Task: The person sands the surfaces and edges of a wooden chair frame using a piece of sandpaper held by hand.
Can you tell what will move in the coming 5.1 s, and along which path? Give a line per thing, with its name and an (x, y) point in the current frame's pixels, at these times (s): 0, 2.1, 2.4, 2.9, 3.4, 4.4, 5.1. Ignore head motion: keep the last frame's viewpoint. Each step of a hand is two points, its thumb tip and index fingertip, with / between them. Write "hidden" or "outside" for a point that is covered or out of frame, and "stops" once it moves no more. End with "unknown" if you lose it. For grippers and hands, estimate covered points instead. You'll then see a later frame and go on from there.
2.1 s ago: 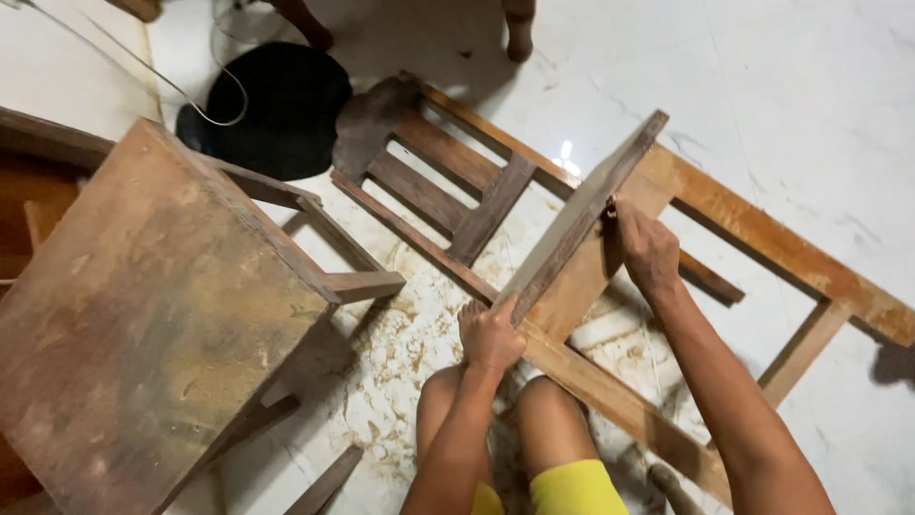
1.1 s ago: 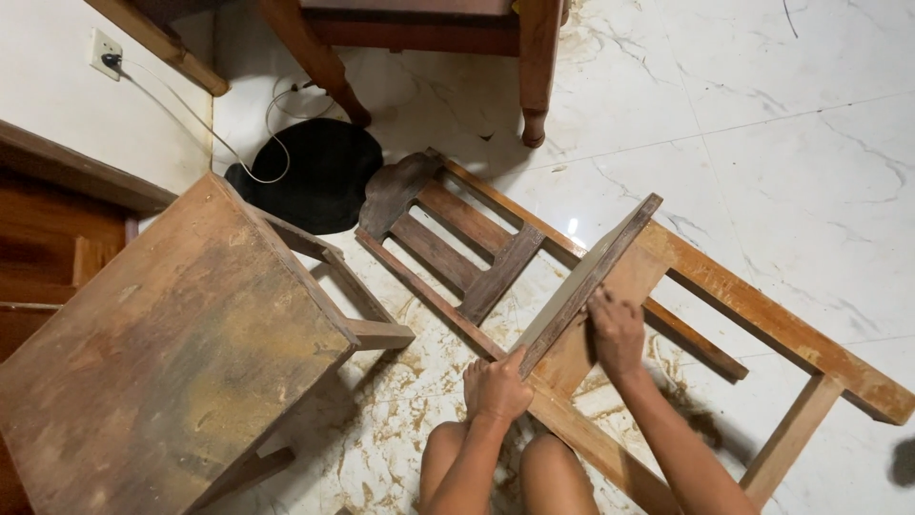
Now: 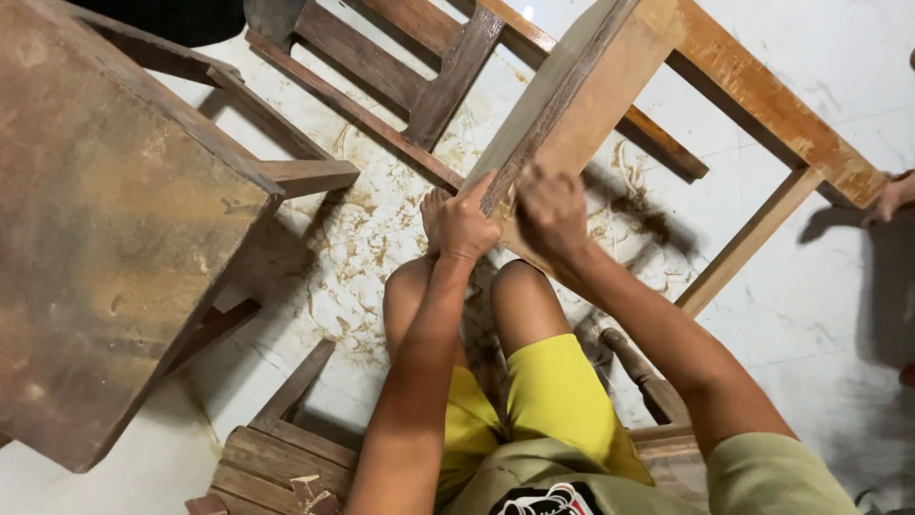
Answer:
wooden chair with slatted back: (579, 107) (564, 112) (560, 113) (552, 113) (536, 142) (536, 133) (543, 129)
folded piece of sandpaper: (529, 179) (532, 185) (537, 197) (489, 187) (461, 236) (483, 200) (495, 184)
left hand: (493, 216)/(493, 168) (486, 210)/(488, 172) (491, 210)/(489, 174) (473, 234)/(465, 196) (475, 233)/(468, 198) (484, 231)/(470, 194) (482, 230)/(468, 195)
right hand: (525, 183)/(525, 182) (530, 176)/(526, 174) (542, 189)/(542, 184) (505, 187)/(496, 182) (471, 240)/(461, 231) (502, 193)/(487, 186) (492, 196)/(481, 191)

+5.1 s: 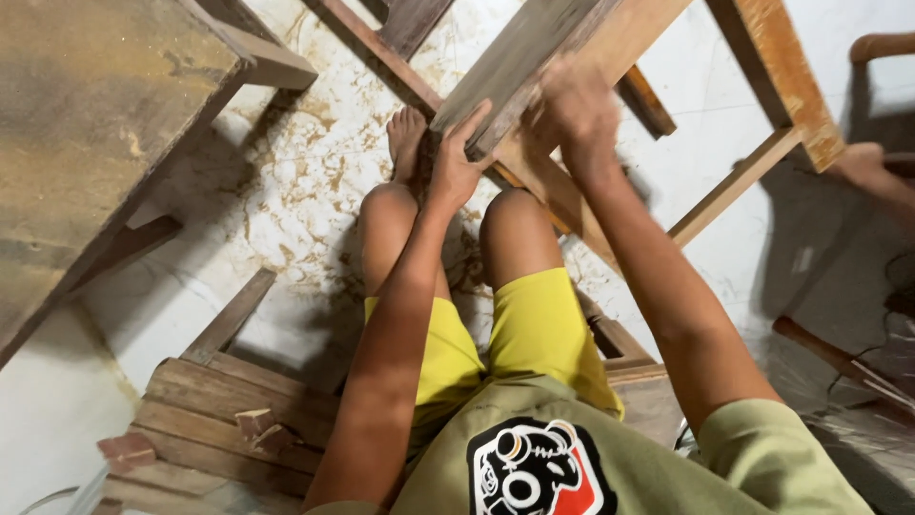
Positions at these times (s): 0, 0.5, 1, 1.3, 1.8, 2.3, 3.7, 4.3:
wooden chair with slatted back: (593, 36) (590, 40) (584, 52) (578, 48) (621, 52) (631, 23) (613, 44) (623, 36)
folded piece of sandpaper: (543, 89) (531, 109) (495, 144) (514, 132) (515, 110) (537, 114) (580, 56) outside
left hand: (500, 148)/(491, 105) (502, 152)/(488, 102) (493, 162)/(491, 107) (504, 158)/(489, 105) (513, 131)/(508, 100) (522, 100)/(518, 103) (480, 182)/(472, 178) (488, 152)/(470, 137)
right hand: (537, 103)/(527, 94) (531, 111)/(524, 112) (491, 153)/(492, 138) (508, 131)/(507, 118) (507, 164)/(508, 118) (530, 129)/(562, 107) (621, 33)/(631, 3) outside

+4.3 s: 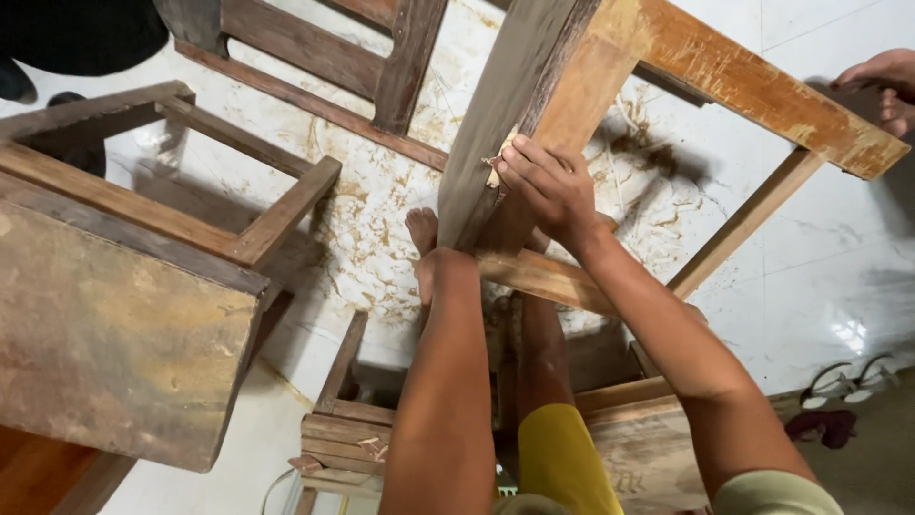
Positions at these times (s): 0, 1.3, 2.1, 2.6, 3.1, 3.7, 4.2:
wooden chair with slatted back: (565, 114) (518, 135) (569, 126) (585, 121) (553, 130) (579, 131) (583, 124)
folded piece of sandpaper: (502, 160) (699, 85) (861, 139) (875, 131) (738, 93) (732, 77) (711, 62)
left hand: (457, 272)/(443, 256) (431, 200)/(423, 205) (477, 81)/(476, 99) (514, 60)/(500, 78) (518, 83)/(519, 91) (549, 68)/(549, 76) (543, 66)/(543, 74)
right hand: (509, 181)/(496, 170) (682, 133)/(689, 116) (883, 127)/(902, 123) (882, 150)/(906, 135) (758, 109)/(750, 122) (789, 105)/(779, 118) (772, 73)/(764, 86)

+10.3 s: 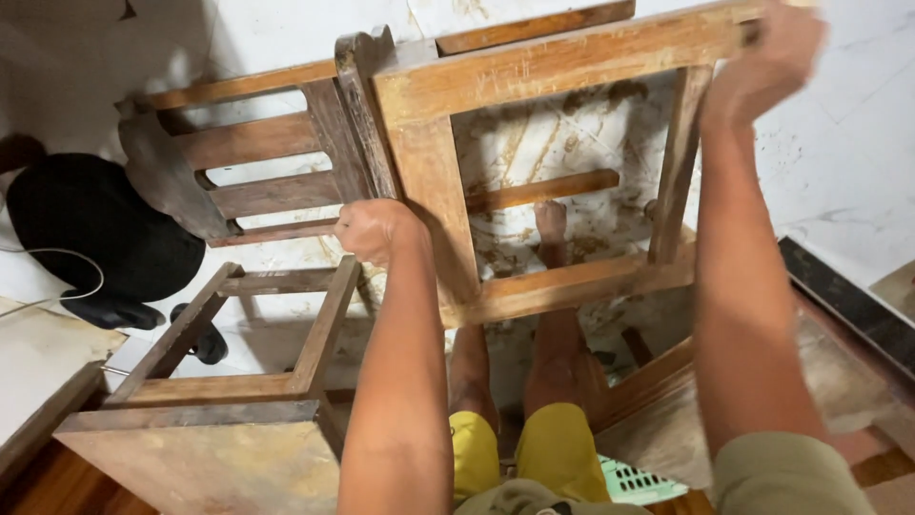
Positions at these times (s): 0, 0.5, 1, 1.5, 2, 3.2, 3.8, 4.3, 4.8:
wooden chair with slatted back: (426, 186) (424, 183) (422, 182) (416, 194) (422, 179) (425, 194) (430, 203) (432, 197) (437, 203)
folded piece of sandpaper: hidden hidden hidden hidden (375, 87) (566, 77) (627, 42) (631, 40) (692, 45)
left hand: (354, 178)/(358, 181) (348, 180)/(353, 182) (337, 184)/(342, 185) (331, 189)/(337, 191) (365, 198)/(361, 198) (327, 236)/(352, 216) (327, 240)/(351, 218) (336, 236)/(356, 214) (340, 234)/(355, 213)

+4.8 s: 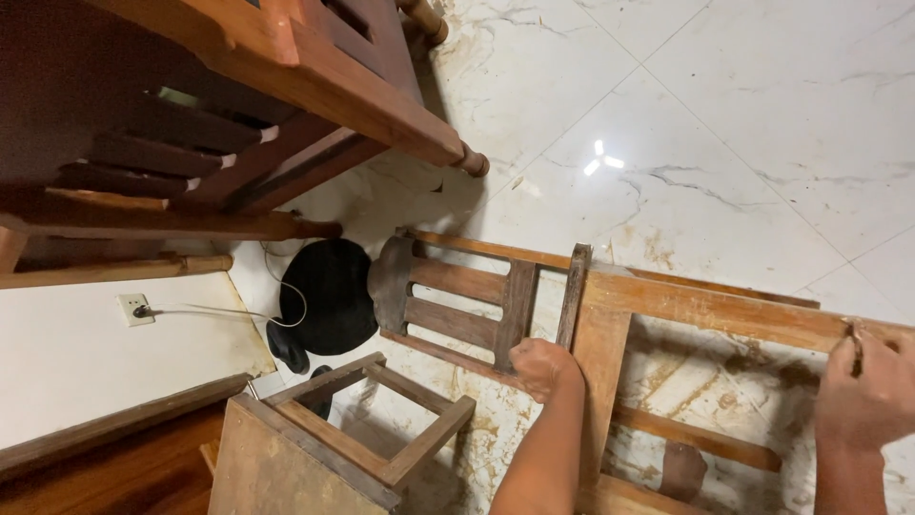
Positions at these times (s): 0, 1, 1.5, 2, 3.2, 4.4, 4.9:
wooden chair with slatted back: (598, 365) (590, 352) (594, 349) (595, 342) (596, 347) (596, 349) (589, 345)
folded piece of sandpaper: (861, 335) (639, 283) (643, 286) (660, 289) (652, 279) (642, 286) (614, 269)
right hand: (853, 346)/(848, 321) (684, 318)/(689, 306) (696, 317)/(704, 309) (687, 308)/(694, 304) (674, 324)/(640, 287) (644, 327)/(637, 298) (610, 306)/(608, 280)

